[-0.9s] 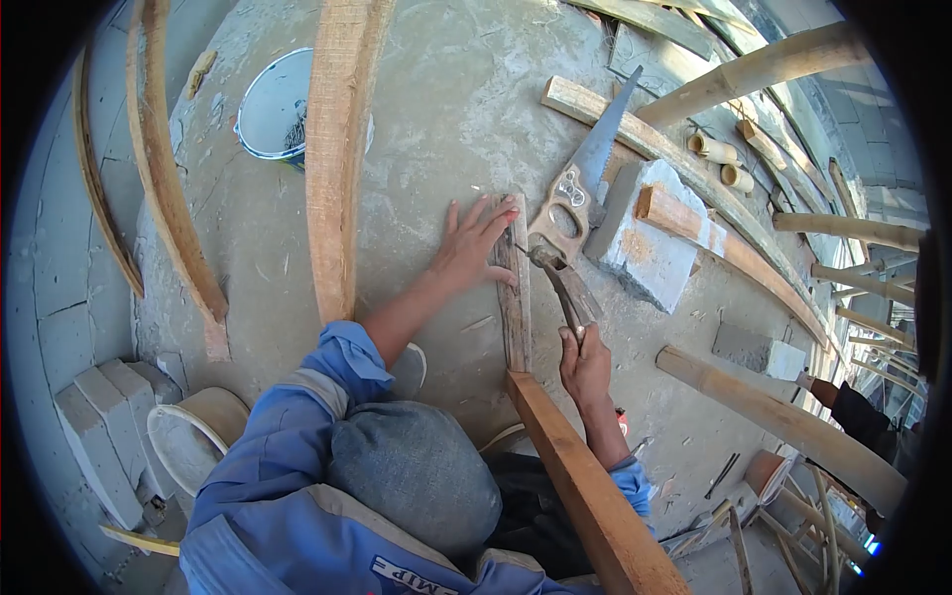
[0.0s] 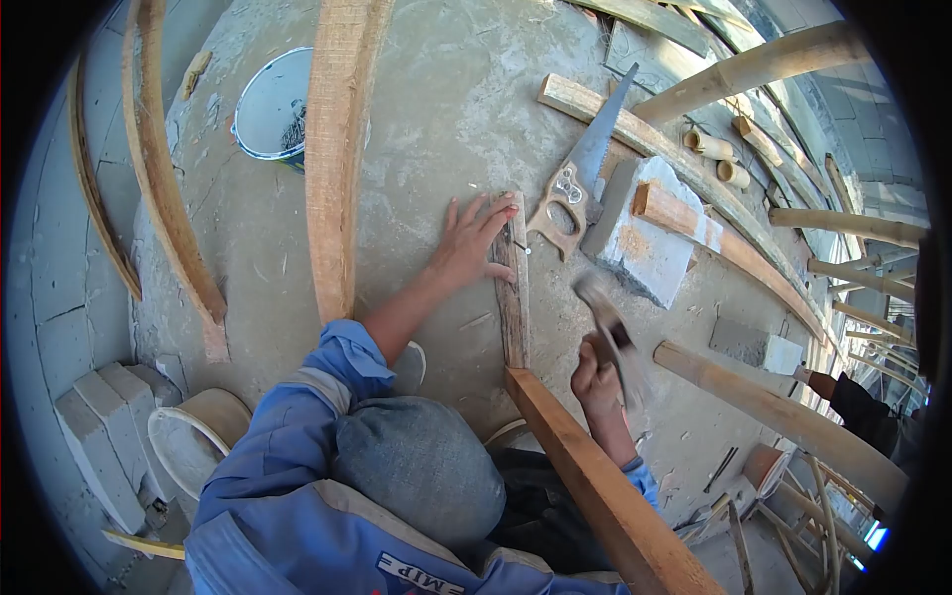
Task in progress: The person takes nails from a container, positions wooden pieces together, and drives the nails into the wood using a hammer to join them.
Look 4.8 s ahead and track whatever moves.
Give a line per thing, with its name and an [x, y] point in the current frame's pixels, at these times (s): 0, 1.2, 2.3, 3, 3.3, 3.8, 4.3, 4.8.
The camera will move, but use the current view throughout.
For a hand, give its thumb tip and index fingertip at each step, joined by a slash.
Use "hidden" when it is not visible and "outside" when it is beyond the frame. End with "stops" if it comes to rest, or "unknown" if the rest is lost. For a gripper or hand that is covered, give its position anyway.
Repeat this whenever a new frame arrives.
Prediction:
claw hammer: [607, 330] [599, 295] [571, 295] [608, 332] [601, 352] [600, 354] [606, 345] [639, 358]
wooden beam with short crosspiece: [592, 479] [592, 479] [592, 479] [592, 479] [592, 479] [592, 479] [620, 536] [664, 559]
left hand: [508, 279]/[512, 210] [508, 280]/[512, 211] [507, 278]/[515, 213] [517, 263]/[485, 224] [523, 260]/[504, 226] [517, 262]/[509, 228] [513, 381]/[531, 369] [563, 493]/[605, 451]
right hand: [583, 352]/[594, 339] [581, 337]/[590, 329] [559, 338]/[571, 341] [573, 427]/[579, 380] [565, 438]/[578, 401] [562, 434]/[576, 406] [576, 407]/[578, 398] [621, 384]/[610, 395]

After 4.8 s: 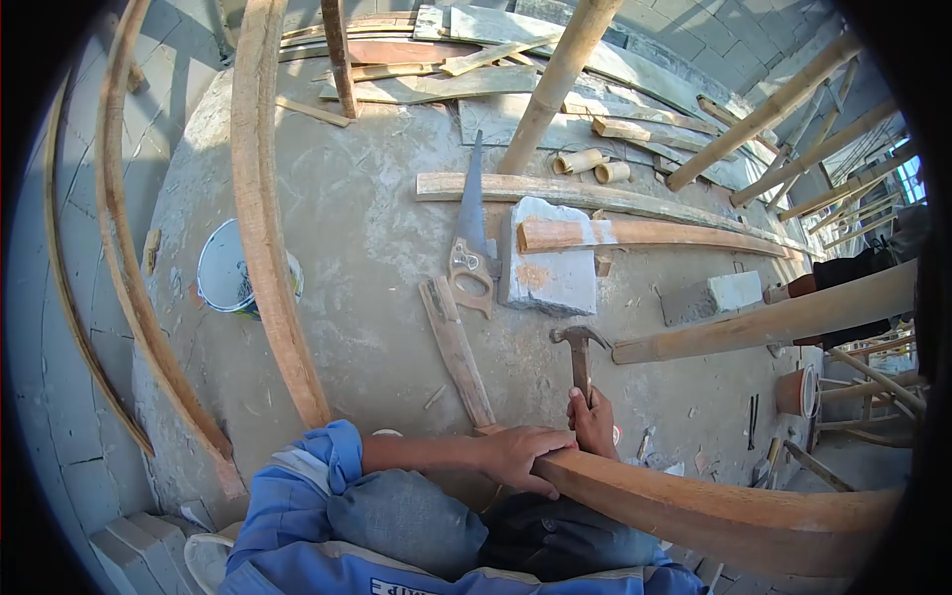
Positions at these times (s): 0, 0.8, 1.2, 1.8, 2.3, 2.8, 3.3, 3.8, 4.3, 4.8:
claw hammer: [580, 361] [689, 503] outside hidden hidden hidden [905, 380] [899, 307] [903, 239] [898, 228]
wooden beam with short crosspiece: [654, 501] outside hidden hidden hidden [911, 262] [906, 182] [897, 180] [883, 171] [877, 139]
left hand: [552, 496]/[573, 445] [849, 139]/[788, 112] unknown
right hand: [574, 390]/[572, 405] [682, 537]/[679, 553] outside outside unknown

